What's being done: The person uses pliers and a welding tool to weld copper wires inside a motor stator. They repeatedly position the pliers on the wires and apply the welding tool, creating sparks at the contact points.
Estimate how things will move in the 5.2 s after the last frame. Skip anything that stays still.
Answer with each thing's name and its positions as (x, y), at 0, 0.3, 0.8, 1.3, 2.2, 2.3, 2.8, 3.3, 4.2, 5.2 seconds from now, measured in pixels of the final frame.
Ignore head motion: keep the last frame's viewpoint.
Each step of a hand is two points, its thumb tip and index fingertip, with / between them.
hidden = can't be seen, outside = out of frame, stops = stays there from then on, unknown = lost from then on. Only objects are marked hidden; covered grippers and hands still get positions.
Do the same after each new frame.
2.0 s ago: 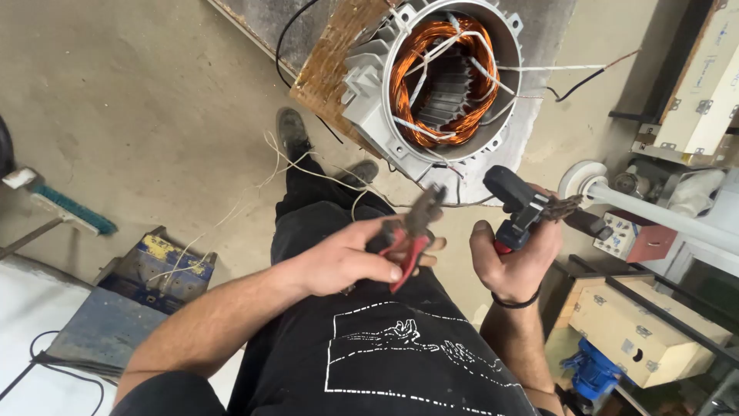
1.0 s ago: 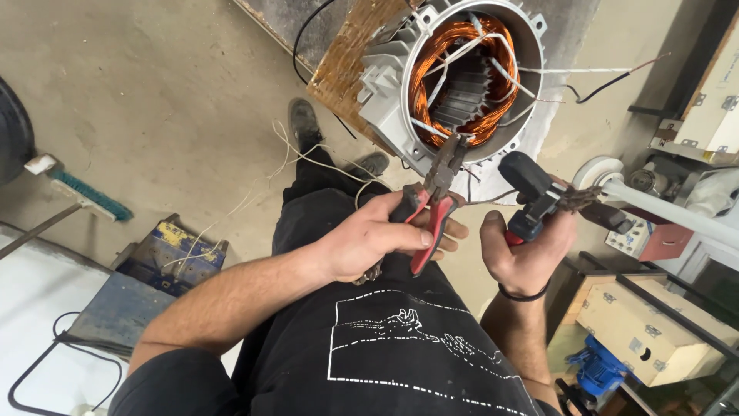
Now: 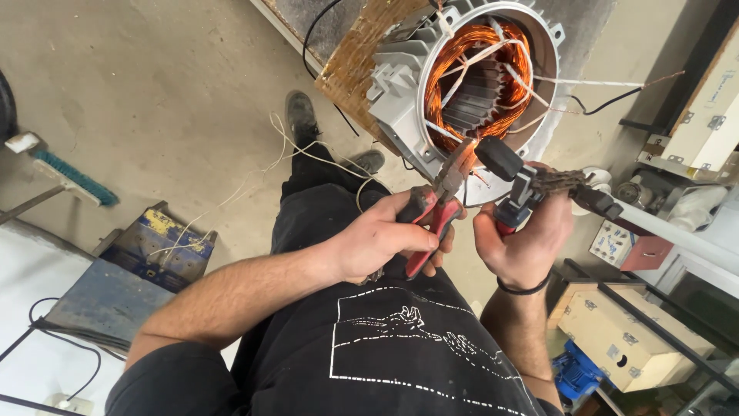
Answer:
welding clamp with black carbon electrode: (523, 187) (529, 189) (525, 186) (530, 184) (529, 184) (527, 182) (527, 182) (530, 181) (529, 179) (538, 181)

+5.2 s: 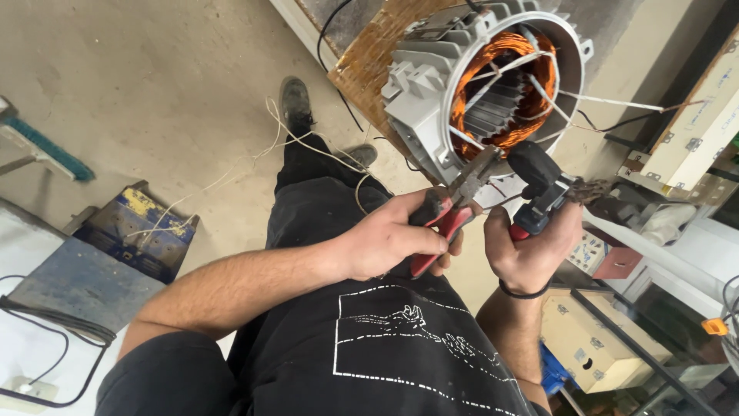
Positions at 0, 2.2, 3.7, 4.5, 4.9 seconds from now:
red-handled pliers: (455, 205) (459, 283) (435, 94) (455, 90) (421, 73)
welding clamp with black carbon electrode: (548, 194) (553, 247) (499, 317) (478, 271) (461, 269)
left hand: (441, 244)/(469, 214) (467, 301)/(460, 285) (426, 93)/(402, 129) (459, 94)/(431, 120) (414, 67)/(398, 92)
right hand: (506, 209)/(535, 190) (521, 245)/(541, 242) (463, 269)/(520, 283) (443, 231)/(501, 239) (433, 232)/(487, 238)

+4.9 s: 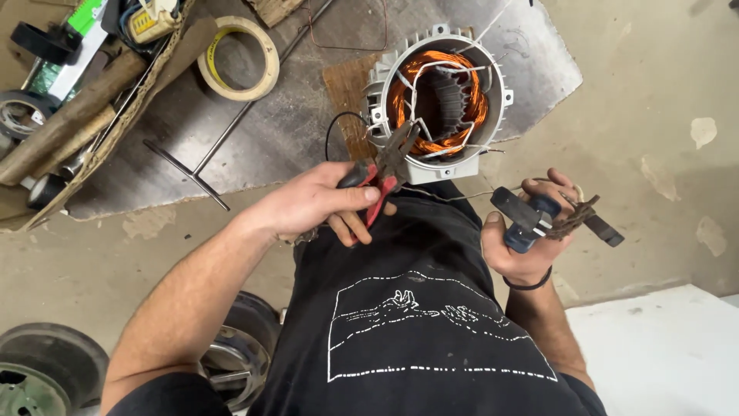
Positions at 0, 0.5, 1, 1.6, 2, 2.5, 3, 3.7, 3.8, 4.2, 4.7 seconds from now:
red-handled pliers: (382, 173) (379, 171) (380, 173) (383, 172) (391, 181) (402, 194) (408, 185) stops
welding clamp with black carbon electrode: (538, 222) (538, 220) (542, 216) (543, 216) (545, 209) (511, 176) (491, 157) (500, 158) (500, 158) (494, 157) (492, 157)
left hand: (373, 191)/(388, 183) (375, 187)/(384, 188) (373, 189)/(390, 187) (377, 192)/(385, 193) (380, 196)/(403, 214) (391, 200)/(418, 211) (393, 192)/(426, 205) (392, 192)/(427, 194) (392, 193)/(427, 194) (388, 193)/(425, 198) (389, 192)/(424, 200)
right hand: (497, 216)/(530, 188) (501, 217)/(523, 196) (504, 218)/(526, 195) (504, 219)/(527, 195) (507, 207)/(527, 189) (499, 192)/(518, 152) (482, 190)/(500, 152) (485, 200)/(525, 161) (484, 199)/(521, 159) (482, 199)/(501, 161) (481, 198)/(494, 171)

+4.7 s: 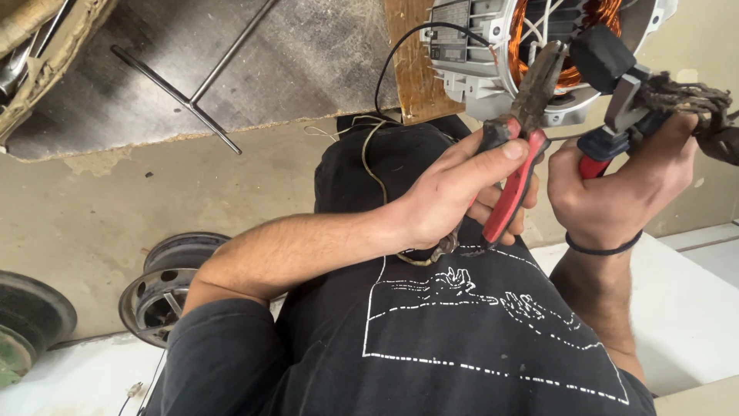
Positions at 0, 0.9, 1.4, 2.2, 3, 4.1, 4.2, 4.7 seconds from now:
red-handled pliers: (524, 131) (523, 132) (519, 132) (519, 132) (519, 134) (519, 133) (519, 134) (498, 131)
welding clamp with black carbon electrode: (626, 102) (623, 99) (626, 109) (634, 114) (618, 90) (632, 102) (639, 109) (665, 140)
left hand: (513, 143)/(534, 154) (508, 144)/(534, 150) (506, 146)/(526, 162) (507, 144)/(530, 157) (508, 145)/(535, 154) (505, 145)/(533, 163) (508, 147)/(534, 156) (485, 159)/(517, 130)
right hand: (588, 153)/(633, 120) (592, 155)/(660, 104) (582, 159)/(636, 119) (585, 160)/(651, 115) (580, 139)/(643, 92) (583, 153)/(658, 104) (583, 161)/(681, 111) (582, 169)/(639, 149)

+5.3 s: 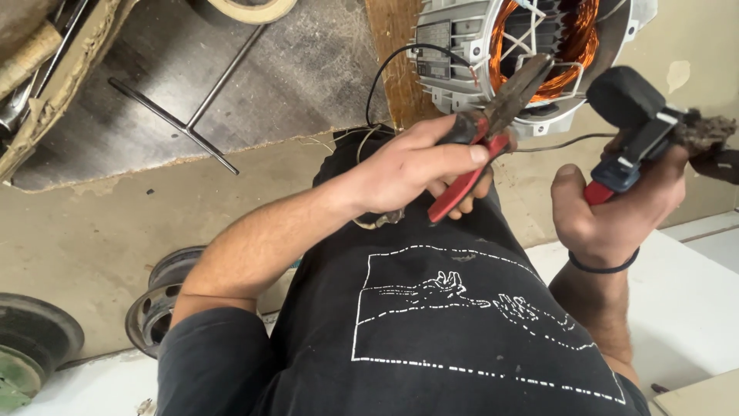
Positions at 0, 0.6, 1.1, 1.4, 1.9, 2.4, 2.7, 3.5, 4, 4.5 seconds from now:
welding clamp with black carbon electrode: (647, 136) (629, 97) stops
right hand: (576, 174)/(629, 145) (578, 157)/(663, 110) (582, 159)/(669, 112) (573, 153)/(634, 117) (577, 155)/(644, 115) (575, 156)/(661, 103) (573, 153)/(650, 104) (584, 161)/(674, 120) (578, 158)/(665, 116) (577, 161)/(669, 116)

